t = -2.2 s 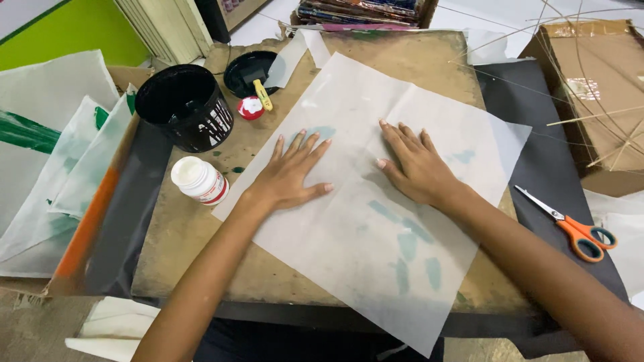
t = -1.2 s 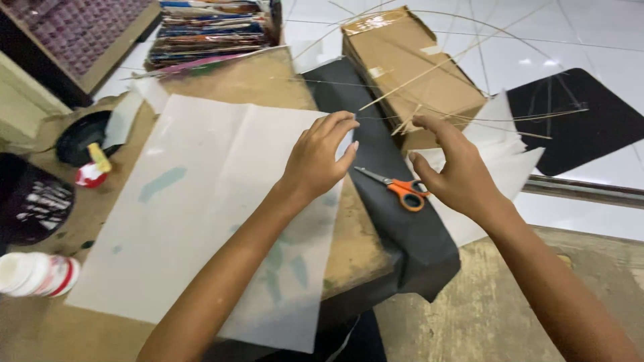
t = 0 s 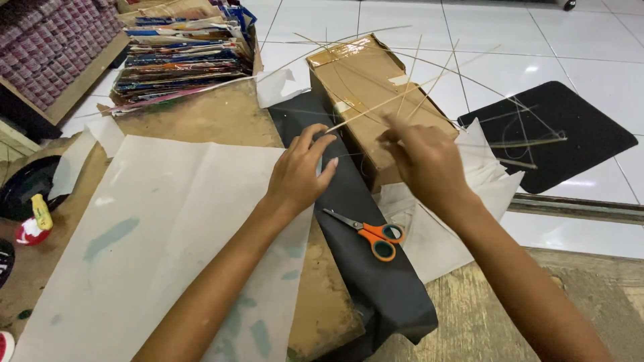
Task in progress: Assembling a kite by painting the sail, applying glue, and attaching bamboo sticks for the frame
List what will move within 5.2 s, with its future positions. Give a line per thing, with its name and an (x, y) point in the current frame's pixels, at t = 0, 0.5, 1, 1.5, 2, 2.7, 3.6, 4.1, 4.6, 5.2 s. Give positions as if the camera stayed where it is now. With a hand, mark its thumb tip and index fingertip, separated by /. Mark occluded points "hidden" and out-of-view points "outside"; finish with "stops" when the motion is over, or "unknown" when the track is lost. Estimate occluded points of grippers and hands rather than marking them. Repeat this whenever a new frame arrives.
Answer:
tangled bamboo kite frames with string: (418, 101) (418, 99) (411, 104) (403, 105) (400, 107) (401, 108) (401, 111) (402, 115) (406, 116) (403, 120)
left hand: (335, 162)/(334, 138) (341, 156)/(322, 117) (326, 155)/(320, 138) (341, 175)/(333, 158) (326, 183)/(318, 160) (326, 182)/(342, 161) (314, 194)/(327, 175) (304, 178)/(319, 165) (309, 189)/(316, 168) (301, 186)/(300, 176)
right hand: (387, 142)/(380, 119) (398, 141)/(404, 99) (379, 209)/(357, 160) (388, 161)/(374, 142) (399, 158)/(395, 130) (437, 125)/(436, 98) (401, 161)/(395, 142) (424, 140)/(418, 126) (377, 143)/(366, 127) (382, 102)/(367, 93)

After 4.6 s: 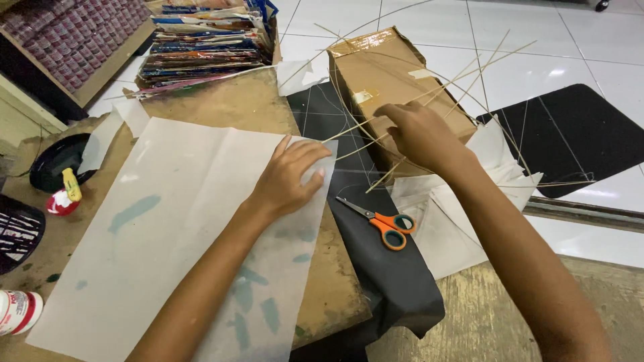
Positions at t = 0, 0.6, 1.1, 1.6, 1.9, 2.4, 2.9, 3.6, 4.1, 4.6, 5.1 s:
tangled bamboo kite frames with string: (423, 111) (417, 114) (422, 125) (427, 119) (428, 115) (414, 120) (408, 119) stops
left hand: (324, 174)/(331, 154) (316, 170)/(315, 161) (320, 173)/(317, 161) (317, 171)/(302, 159) (309, 169)/(293, 157) (319, 180)/(312, 173) (315, 182)/(306, 174) (307, 188)/(299, 184) (303, 186)/(296, 185) (302, 190)/(295, 192) (293, 189)/(293, 191)
right hand: (392, 133)/(382, 116) (401, 92)/(385, 82) (433, 94)/(414, 80) (455, 76)/(437, 66) (483, 67)/(463, 50) (422, 83)/(402, 74) (416, 72)/(396, 65) (425, 69)/(397, 58) (429, 66)/(396, 57) (415, 75)/(388, 67) (428, 68)/(404, 59)

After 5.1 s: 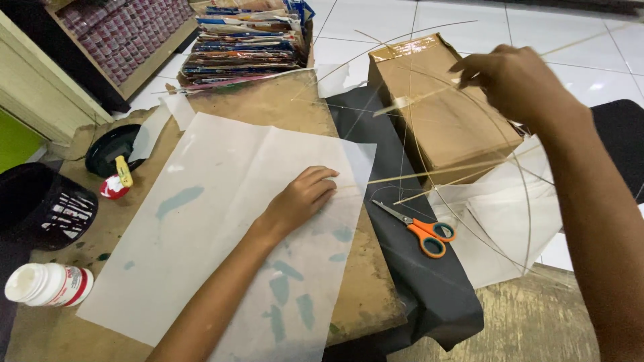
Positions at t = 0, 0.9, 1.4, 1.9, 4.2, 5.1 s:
tangled bamboo kite frames with string: (453, 126) (467, 120) (453, 126) (449, 126) (522, 119) outside
left hand: (332, 189)/(332, 190) (335, 166)/(337, 165) (316, 97)/(305, 87) (276, 96)/(278, 93) (446, 229)/(442, 174) (508, 197)/(498, 192)
right hand: (478, 76)/(454, 66) (546, 70)/(521, 48) (411, 120)/(406, 100) (379, 183)/(367, 164) (587, 32)/(570, 42) outside

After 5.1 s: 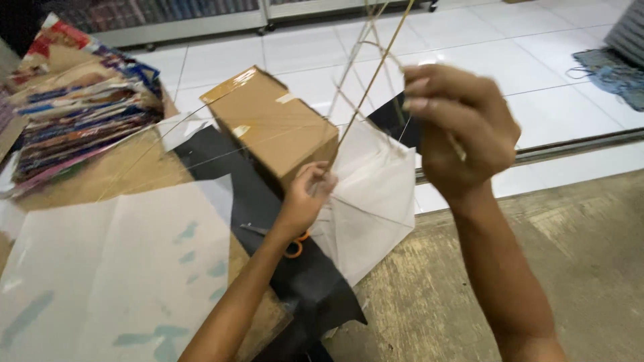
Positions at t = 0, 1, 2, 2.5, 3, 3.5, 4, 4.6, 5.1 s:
tangled bamboo kite frames with string: (357, 101) (254, 125) (250, 156) (245, 150) (236, 154) (229, 158) (226, 160) (241, 155) (248, 153)
left hand: (332, 180)/(328, 178) (212, 188)/(180, 189) (193, 216)/(185, 199) (212, 220)/(186, 186) (185, 205)/(155, 182) (152, 205)/(138, 189) (135, 204)/(140, 190) (203, 225)/(178, 229) (139, 211)/(144, 220)
right hand: (414, 100)/(411, 107) (303, 130)/(297, 131) (296, 185)/(287, 162) (262, 173)/(256, 154) (271, 171)/(260, 155) (270, 167)/(261, 152) (271, 162)/(264, 147) (288, 142)/(284, 131) (312, 123)/(308, 112)

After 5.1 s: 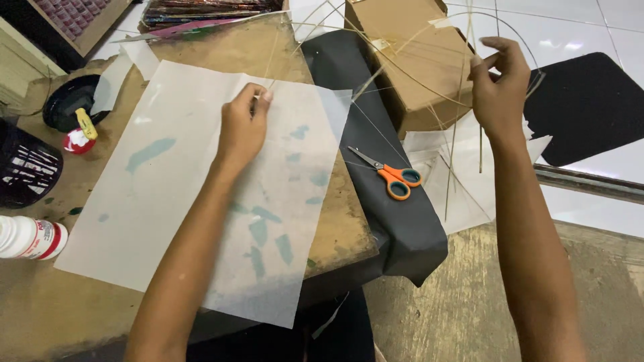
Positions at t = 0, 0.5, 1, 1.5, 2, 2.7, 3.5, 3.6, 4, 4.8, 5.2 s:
tangled bamboo kite frames with string: (392, 70) (360, 60) (330, 57) (344, 54) (353, 45) (354, 42) (345, 46) (346, 45) (328, 60) (352, 65) (347, 72)
left hand: (266, 93)/(267, 104) (191, 77)/(202, 87) (148, 92)/(162, 102) (133, 77)/(151, 91) (143, 62)/(162, 77) (138, 66)/(157, 71) (133, 80)/(154, 86) (133, 82)/(156, 92) (129, 103)/(148, 110) (147, 102)/(165, 112) (188, 104)/(192, 100)
right hand: (476, 60)/(480, 44) (469, 49)/(472, 38) (374, 84)/(385, 37) (444, 61)/(445, 33) (444, 75)/(447, 42) (370, 108)/(373, 78) (422, 65)/(426, 59) (427, 56)/(432, 55) (420, 59)/(425, 43) (495, 30)/(507, 26) (422, 87)/(422, 70)

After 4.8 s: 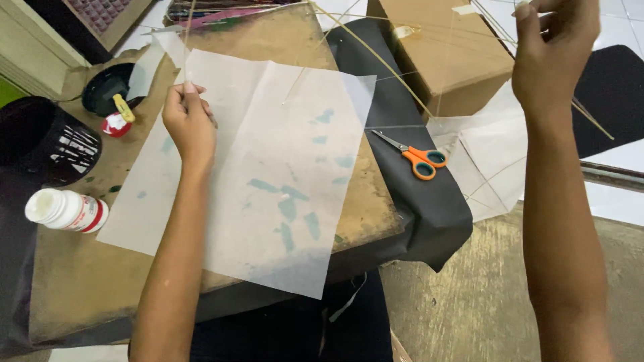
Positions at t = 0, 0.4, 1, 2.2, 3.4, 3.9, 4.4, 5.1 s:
tangled bamboo kite frames with string: (382, 45) (374, 55) (436, 90) (394, 104) (640, 55) outside (340, 68) (314, 81)
left hand: (185, 84)/(201, 94) (221, 87)/(224, 83) (458, 141)/(460, 131) (484, 162)/(477, 159) (477, 204)/(474, 151) (362, 167)/(353, 141) (181, 141)/(182, 129) (136, 116)/(140, 104)
right hand: (523, 9)/(536, 4) (447, 70)/(449, 52) (532, 150)/(542, 139) (450, 194)/(449, 187) outside (451, 12)/(434, 14) (180, 78)/(140, 37) (356, 130)/(346, 99)

